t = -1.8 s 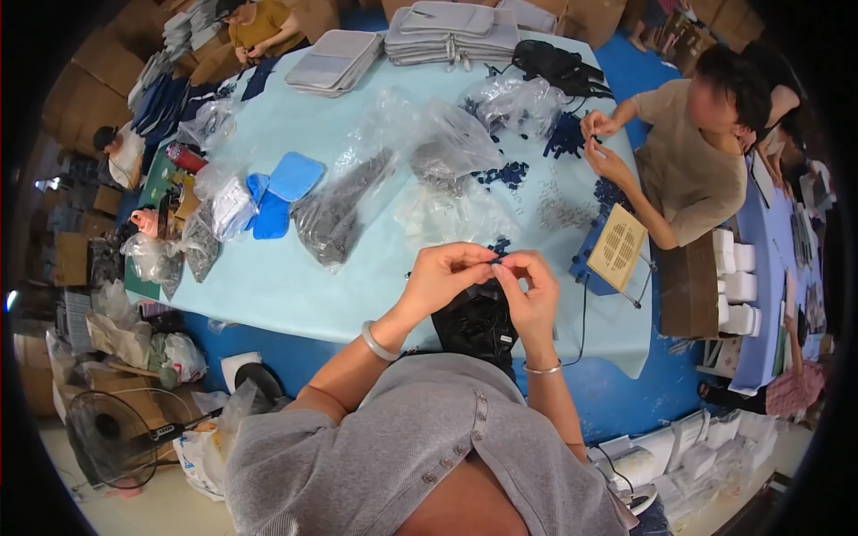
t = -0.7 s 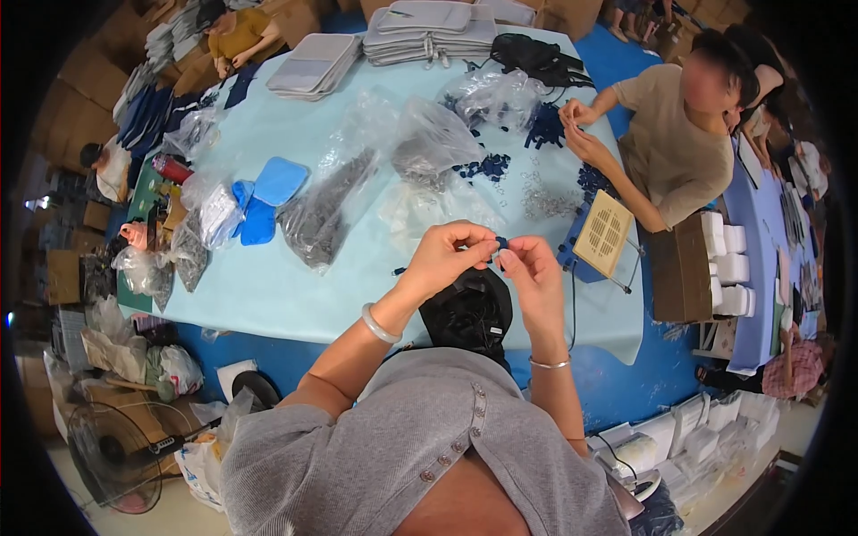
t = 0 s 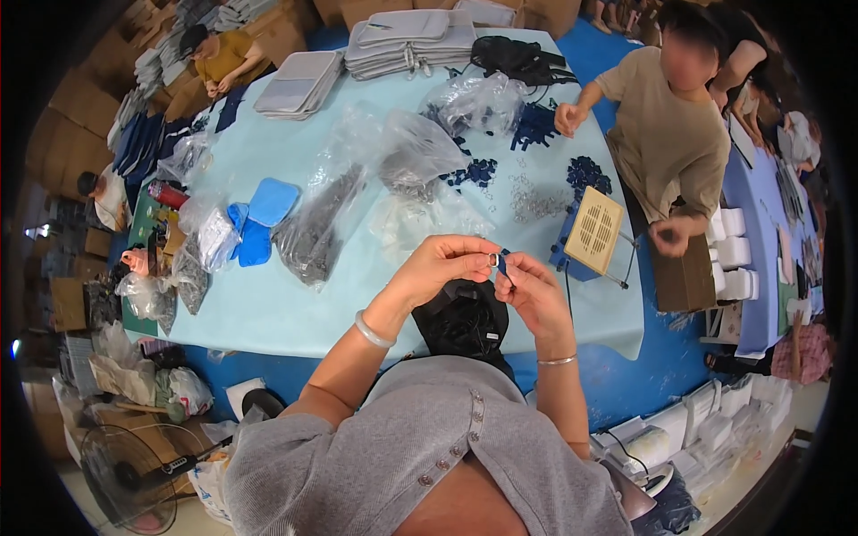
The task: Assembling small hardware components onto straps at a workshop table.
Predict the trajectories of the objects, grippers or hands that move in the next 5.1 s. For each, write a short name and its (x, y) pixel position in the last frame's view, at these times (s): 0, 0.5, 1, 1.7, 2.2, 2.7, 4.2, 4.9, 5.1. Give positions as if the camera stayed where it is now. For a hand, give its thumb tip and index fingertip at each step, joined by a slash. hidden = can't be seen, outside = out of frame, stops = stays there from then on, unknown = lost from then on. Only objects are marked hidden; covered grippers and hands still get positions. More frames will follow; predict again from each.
small navy strap with metal ring: (500, 261) (493, 276) (492, 285) (490, 284) (492, 282) (493, 280) (493, 279) (498, 275) (504, 279)
left hand: (484, 258)/(495, 249) (484, 266)/(495, 264) (485, 275)/(497, 272) (484, 281)/(491, 276) (485, 280)/(487, 277) (479, 279)/(477, 274) (485, 276)/(485, 270) (487, 271)/(494, 271) (493, 275)/(497, 269)
right hand: (515, 264)/(507, 268) (505, 275)/(502, 279) (504, 280)/(502, 285) (502, 281)/(498, 282) (503, 284)/(507, 274) (492, 288)/(505, 270) (499, 283)/(504, 279) (502, 281)/(504, 278) (508, 284)/(510, 283)

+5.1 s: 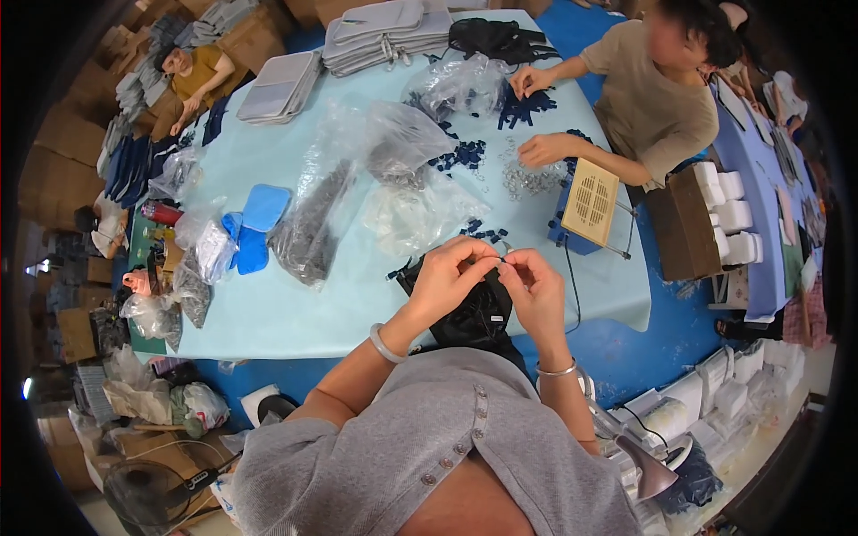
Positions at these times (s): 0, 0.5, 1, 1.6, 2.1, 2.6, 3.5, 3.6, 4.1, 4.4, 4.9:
small navy strap with metal ring: (501, 260) (527, 270) (570, 283) (604, 276) (636, 247) (633, 249) (633, 250) (633, 250) (631, 255) (632, 250) (633, 258)
left hand: (489, 257)/(492, 251) (516, 266)/(517, 267) (563, 278)/(560, 278) (584, 277)/(586, 274) (547, 283)/(553, 285) (544, 287)/(549, 290) stops
right hand: (505, 265)/(507, 264) (530, 273)/(531, 269) (573, 284)/(576, 282) (611, 276)/(612, 276) (640, 246)/(642, 247) (637, 246)/(639, 246) (638, 249)/(640, 249) (638, 249)/(640, 250) (637, 253)/(639, 253) (636, 250)/(639, 249) (637, 254)/(641, 256)

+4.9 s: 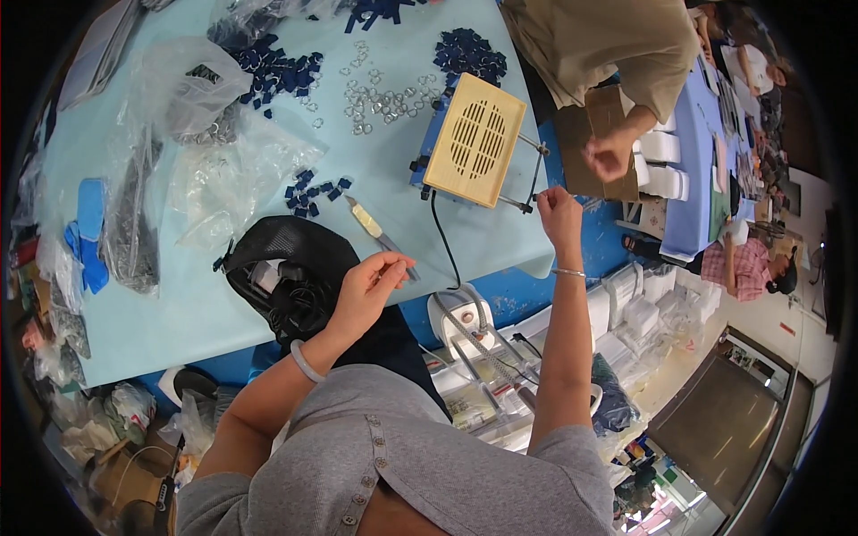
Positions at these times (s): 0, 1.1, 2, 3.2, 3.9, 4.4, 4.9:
small navy strap with metal ring: (534, 197) (462, 244) (393, 260) (369, 266) (381, 267) (367, 267) (360, 261)
left hand: (402, 267)/(412, 263) (448, 253)/(448, 232) (364, 245)/(378, 244) (358, 262)/(371, 251) (359, 276)/(369, 258) (348, 269)/(353, 254) (343, 259)/(346, 245)
right hand: (540, 193)/(544, 196) (473, 248)/(472, 239) (407, 265)/(405, 260) (381, 276)/(387, 278) (383, 278)/(402, 271) (379, 270)/(385, 260) (372, 273)/(379, 259)

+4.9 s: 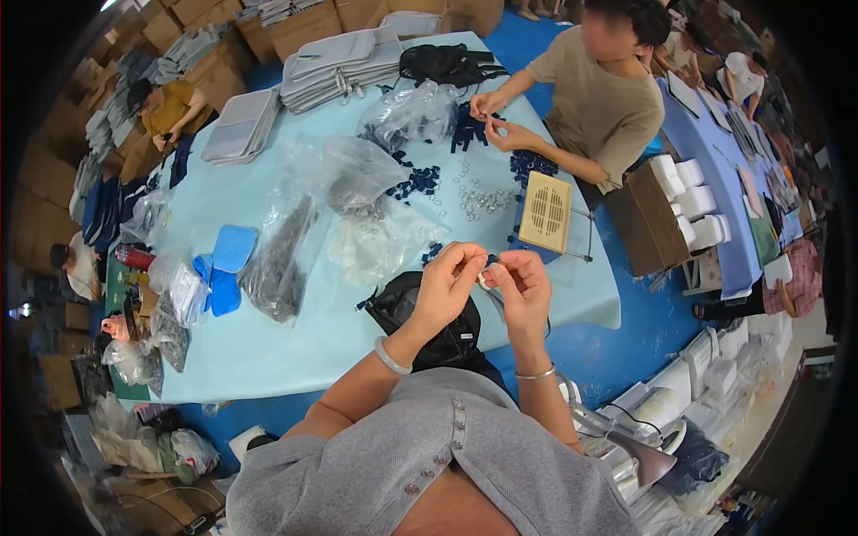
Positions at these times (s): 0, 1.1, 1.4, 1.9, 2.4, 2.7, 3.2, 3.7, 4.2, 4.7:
small navy strap with metal ring: (491, 261) (550, 305) (573, 301) (585, 279) (594, 285) (590, 281) (582, 275) (577, 276) (584, 255) (578, 241)
left hand: (481, 261)/(481, 256) (526, 306)/(546, 299) (556, 299)/(571, 294) (581, 277)/(581, 277) (594, 284)/(591, 284) (587, 275)/(588, 277) (579, 270)/(585, 278) (578, 272)/(578, 277) (583, 252)/(579, 249) (578, 239)/(574, 234)
right hand: (498, 265)/(502, 258) (566, 305)/(562, 294) (572, 307)/(576, 298) (591, 294)/(595, 289) (600, 292)/(599, 292) (612, 290)/(601, 287) (608, 283)/(601, 281) (609, 287)/(603, 284) (595, 336)/(589, 338) (575, 357)/(570, 359)

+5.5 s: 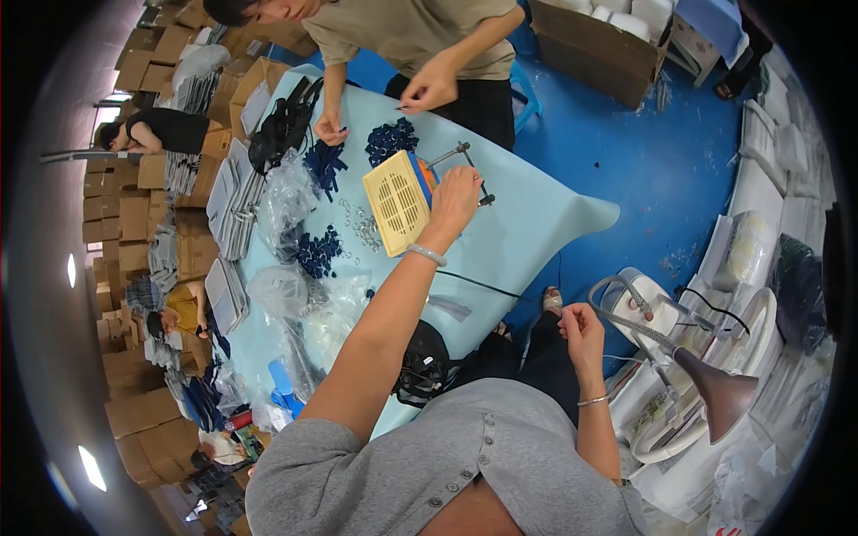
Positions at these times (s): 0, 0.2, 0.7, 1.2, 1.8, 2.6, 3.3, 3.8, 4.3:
small navy strap with metal ring: hidden hidden hidden hidden hidden hidden hidden (479, 220) (422, 254)
left hand: (479, 181)/(473, 177) (479, 182)/(474, 178) (477, 183)/(473, 180) (478, 181)/(473, 177) (475, 182)/(470, 178) (476, 182)/(472, 177) (474, 181)/(471, 177) (462, 217)/(476, 213) (410, 256)/(424, 246)
right hand: (566, 309)/(564, 313) (565, 309)/(564, 313) (566, 308)/(564, 311) (566, 307)/(564, 310) (565, 307)/(563, 309) (566, 307)/(563, 309) (565, 305)/(563, 307) (479, 237)/(488, 220) (476, 248)/(472, 236)

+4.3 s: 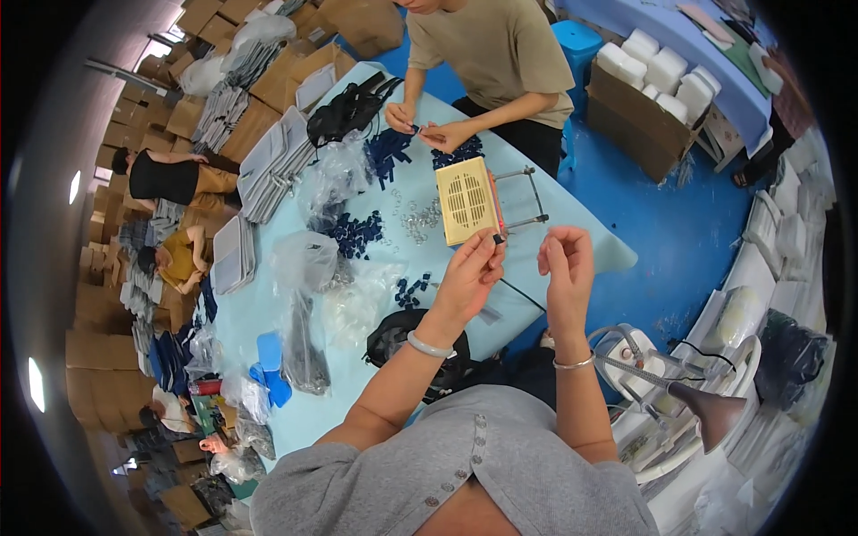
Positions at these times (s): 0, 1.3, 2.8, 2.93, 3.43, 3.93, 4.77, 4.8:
small navy strap with metal ring: (497, 239) (422, 270) (427, 285) (429, 281) (440, 283) (458, 278) (485, 271) (487, 269)
left hand: (488, 237)/(499, 233) (411, 273)/(419, 269) (418, 292)/(419, 279) (419, 288)/(422, 276) (430, 280)/(440, 270) (451, 283)/(453, 270) (480, 275)/(481, 268) (478, 271)/(481, 266)
right hand: (551, 239)/(548, 230) (457, 258)/(451, 263) (433, 286)/(437, 282) (433, 287)/(435, 282) (450, 282)/(456, 262) (470, 277)/(480, 261) (499, 266)/(499, 268) (501, 266)/(498, 267)

